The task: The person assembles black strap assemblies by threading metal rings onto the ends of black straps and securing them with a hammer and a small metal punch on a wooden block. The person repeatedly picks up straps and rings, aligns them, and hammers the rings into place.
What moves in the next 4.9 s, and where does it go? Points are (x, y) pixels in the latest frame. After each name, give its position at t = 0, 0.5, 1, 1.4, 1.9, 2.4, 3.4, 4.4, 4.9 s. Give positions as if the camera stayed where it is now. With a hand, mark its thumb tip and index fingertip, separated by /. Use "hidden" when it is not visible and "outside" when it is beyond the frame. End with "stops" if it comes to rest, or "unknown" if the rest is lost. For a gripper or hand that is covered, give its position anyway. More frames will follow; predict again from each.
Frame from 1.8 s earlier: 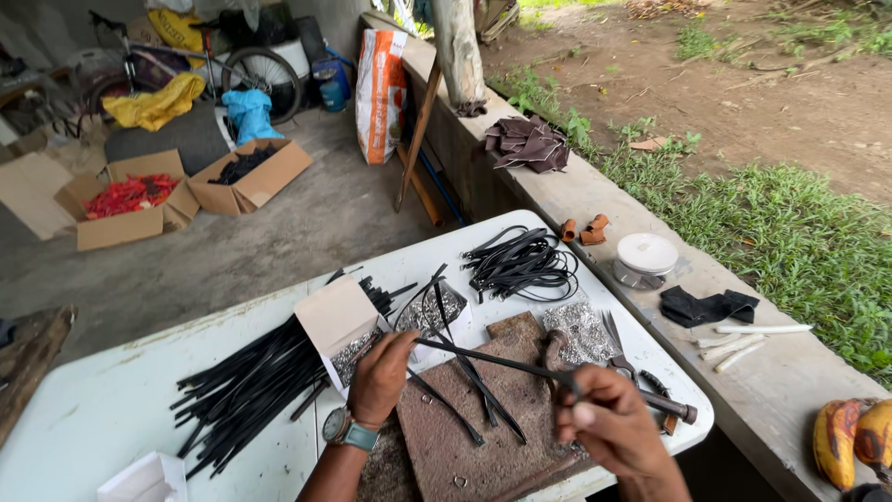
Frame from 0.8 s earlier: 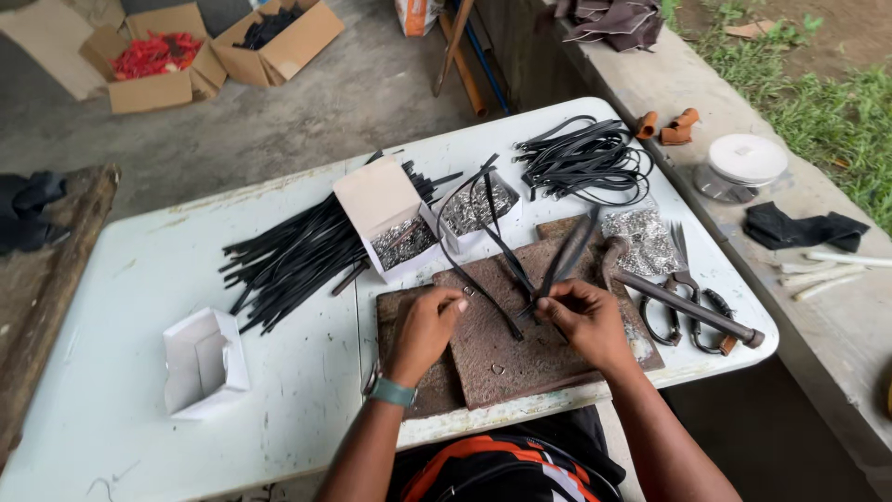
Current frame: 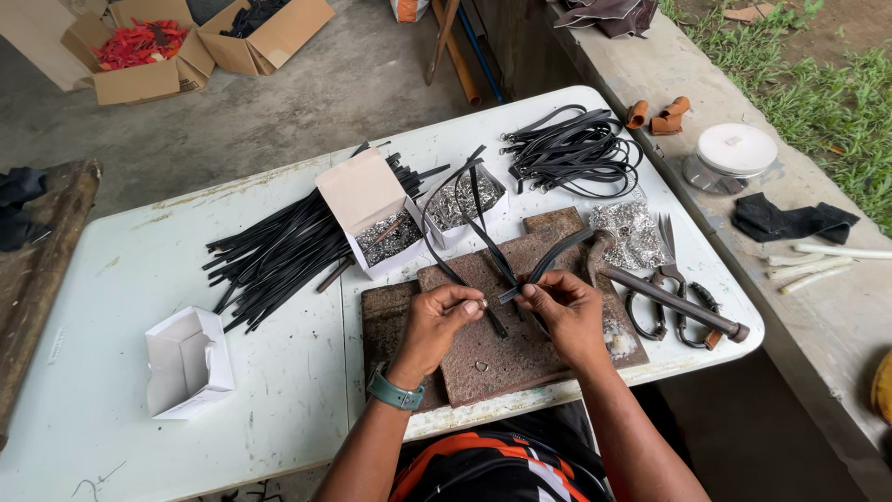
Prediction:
black strap: (552, 258) (531, 265) (528, 266) (547, 263) (536, 255) (546, 254) (569, 296) (584, 311) (554, 291)
small metal ring: (486, 303) (490, 311) (493, 308) (493, 313) (491, 316) (474, 310) (485, 319) (480, 343) (467, 337)
left hand: (477, 307)/(481, 297) (482, 307)/(484, 300) (482, 307)/(484, 303) (489, 320)/(488, 306) (492, 320)/(485, 313) (485, 310)/(484, 306) (489, 322)/(487, 312) (490, 348)/(494, 334) (476, 334)/(481, 321)
right hand: (528, 290)/(528, 285) (521, 295)/(518, 287) (517, 297)/(510, 292) (504, 306)/(510, 306) (512, 299)/(515, 297) (490, 304)/(488, 296) (504, 320)/(509, 306) (504, 343)/(525, 325) (496, 329)/(497, 317)

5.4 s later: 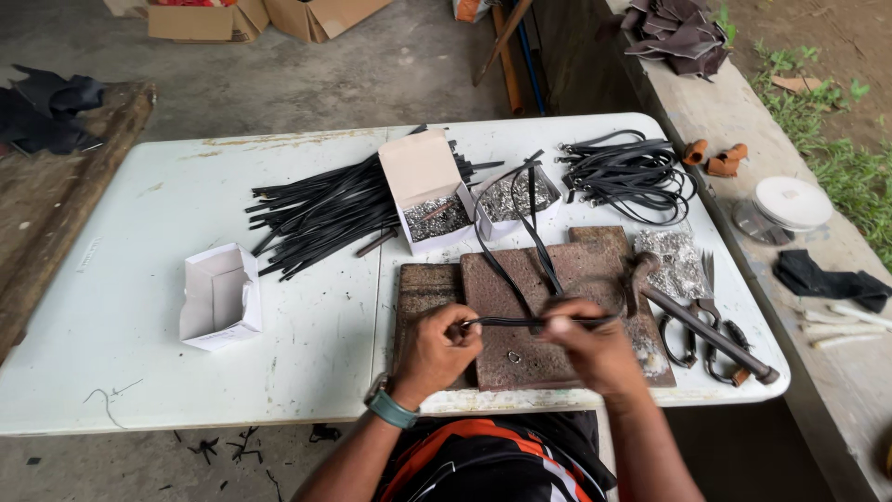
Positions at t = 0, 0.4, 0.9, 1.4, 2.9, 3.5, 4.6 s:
black strap: (537, 319) (496, 310) (476, 316) (472, 317) (496, 293) (504, 285) (503, 297)
small metal punch: (374, 244) (374, 244) (374, 244) (374, 244) (374, 244) (377, 238) (414, 306)
left hand: (480, 333)/(476, 331) (426, 338)/(438, 331) (427, 355)/(431, 340) (430, 342)/(427, 335) (419, 360)/(417, 341) (376, 251)/(371, 237) (421, 321)/(420, 312)
right hand: (554, 326)/(554, 324) (572, 273)/(574, 262) (445, 197)/(455, 216) (452, 213)/(452, 222) (431, 330)/(422, 317) (429, 338)/(419, 305) (442, 328)/(434, 301)

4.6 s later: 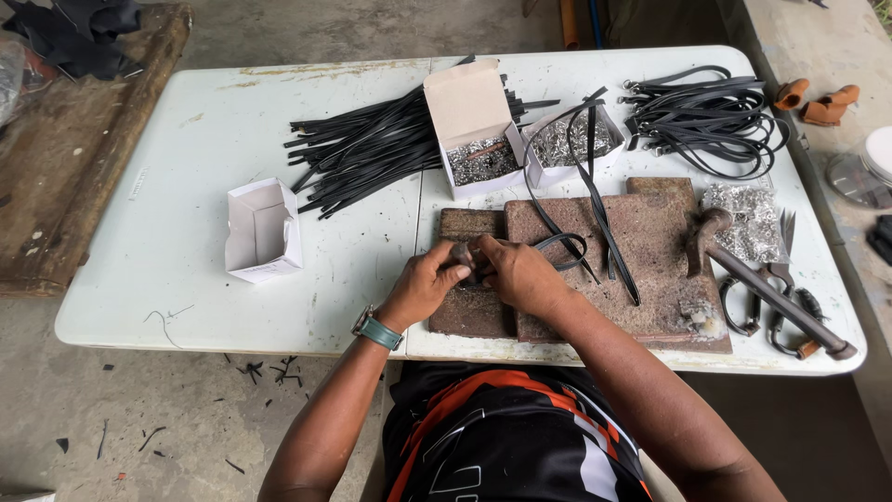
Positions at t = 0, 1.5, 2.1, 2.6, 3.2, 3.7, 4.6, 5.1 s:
black strap: (557, 251) (551, 256) (550, 257) (548, 254) (546, 258) (542, 268) (550, 258) (551, 261)
small metal punch: (461, 255) (450, 281) (448, 280) (420, 263) (447, 283) (440, 282) stops
left hand: (468, 271)/(467, 262) (466, 294)/(463, 280) (461, 292)/(455, 282) (426, 274)/(431, 264) (459, 289)/(451, 283) (448, 286)/(444, 280) stops
right hand: (488, 279)/(482, 251) (484, 282)/(478, 278) (480, 287)/(476, 281) (492, 290)/(471, 276) (480, 296)/(466, 284) (472, 293)/(460, 287) (457, 278)/(461, 279) (462, 282)/(466, 286)

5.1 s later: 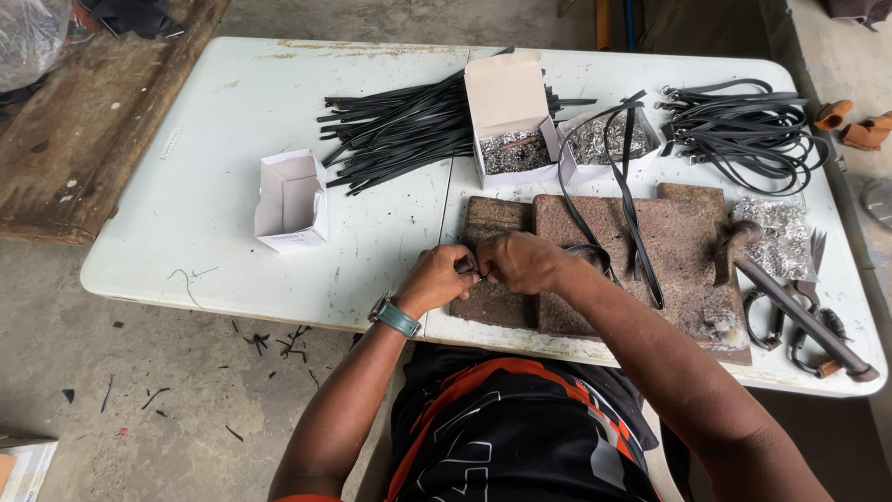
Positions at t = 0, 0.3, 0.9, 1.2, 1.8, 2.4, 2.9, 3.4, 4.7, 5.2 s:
black strap: (581, 259) (543, 284) (543, 292) (547, 288) (590, 279) (579, 271) (554, 279) (549, 298) (542, 280) (542, 280)
rusty claw hammer: (780, 298) (780, 298) (780, 298) (780, 298) (780, 298) (780, 298) (780, 298) (813, 254) (764, 284) (730, 287)
small metal punch: (466, 265) (464, 267) (476, 263) (472, 263) (460, 278) (477, 250) (496, 253) (493, 296) (466, 186) (459, 176)
left hand: (476, 279)/(471, 275) (476, 280)/(472, 271) (477, 279)/(468, 274) (482, 278)/(468, 277) (467, 275)/(472, 267) (489, 266)/(485, 253) (499, 272)/(499, 261) (498, 287)/(500, 280) (455, 199)/(453, 190) (477, 298)/(469, 263)
right hand: (489, 272)/(492, 277) (489, 275)/(492, 275) (491, 273)/(496, 275) (490, 280)/(492, 276) (499, 291)/(492, 265) (496, 281)/(497, 248) (726, 276)/(761, 248) (778, 264)/(799, 268) (753, 300)/(768, 278) (728, 293)/(738, 270)

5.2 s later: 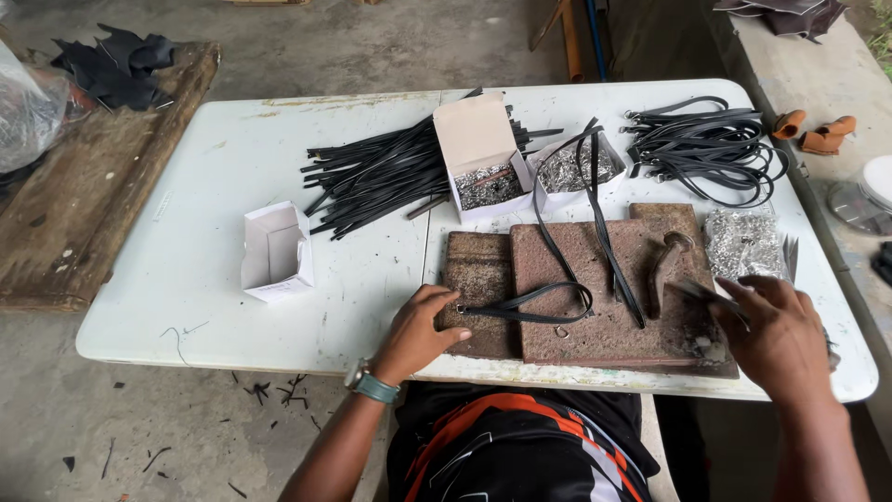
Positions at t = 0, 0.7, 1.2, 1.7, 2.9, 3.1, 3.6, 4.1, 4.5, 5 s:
black strap: (530, 304) (526, 310) (601, 305) (574, 343) (709, 192) stops
black strap: (542, 226) (542, 226) (542, 226) (542, 226) (542, 226) (542, 226) (542, 226) (556, 220) (576, 226) (535, 218)
rusty claw hammer: (711, 298) (768, 307) stops
small metal ring: (461, 310) (498, 304) (531, 309) (540, 340) hidden hidden hidden hidden hidden hidden
left hand: (464, 332)/(454, 297) (502, 321)/(497, 301) (529, 327)/(532, 304) (542, 348)/(540, 345) (511, 321)/(508, 308) (492, 298)/(489, 289) (536, 277)/(532, 280) (587, 300)/(573, 308) (565, 300)/(561, 308) (571, 305)/(556, 306)
right hand: (712, 304)/(719, 280) (510, 337)/(512, 299) (555, 334)/(547, 300) (567, 359)/(560, 340) (759, 236)/(759, 230) (776, 248)/(779, 241) (751, 245)/(743, 247) (757, 237)/(757, 235) (771, 238)/(766, 229) (745, 270)/(741, 261)

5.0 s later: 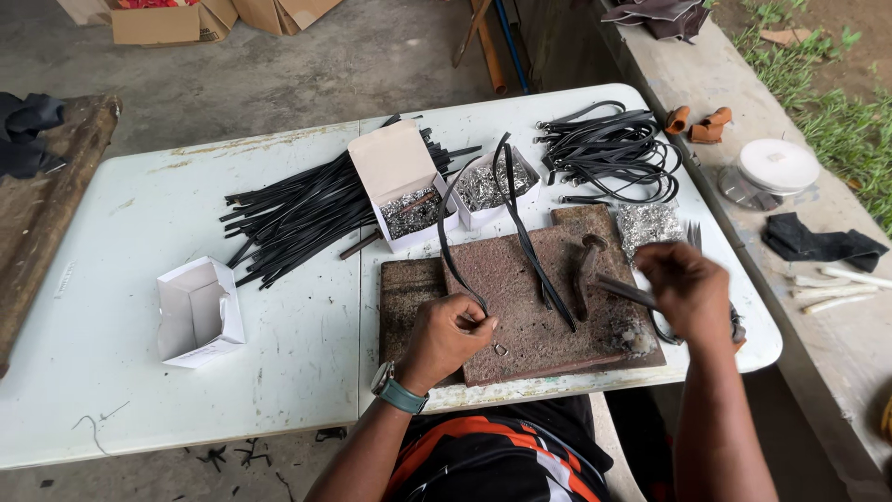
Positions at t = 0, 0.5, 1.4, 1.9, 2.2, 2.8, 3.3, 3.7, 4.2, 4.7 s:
black strap: (445, 244) (477, 236) (458, 251) (446, 254) (469, 282) (497, 314) (525, 279) (537, 276) (563, 265) (592, 248)
left hand: (494, 323)/(480, 325) (483, 321)/(472, 320) (510, 316)/(502, 311) (502, 312)/(493, 309) (490, 316)/(486, 312) (482, 296)/(493, 279) (447, 297)/(456, 301) (515, 325)/(518, 331) (501, 286)/(495, 296) (495, 358)/(487, 358)
right hand: (645, 264)/(640, 256) (527, 340)/(526, 330) (511, 330)/(522, 328) (511, 342)/(513, 325) (516, 332)/(510, 322) (545, 366)/(551, 361) (679, 293)/(682, 279) (521, 305)/(521, 300) (541, 296)/(540, 292) (577, 282)/(580, 276)

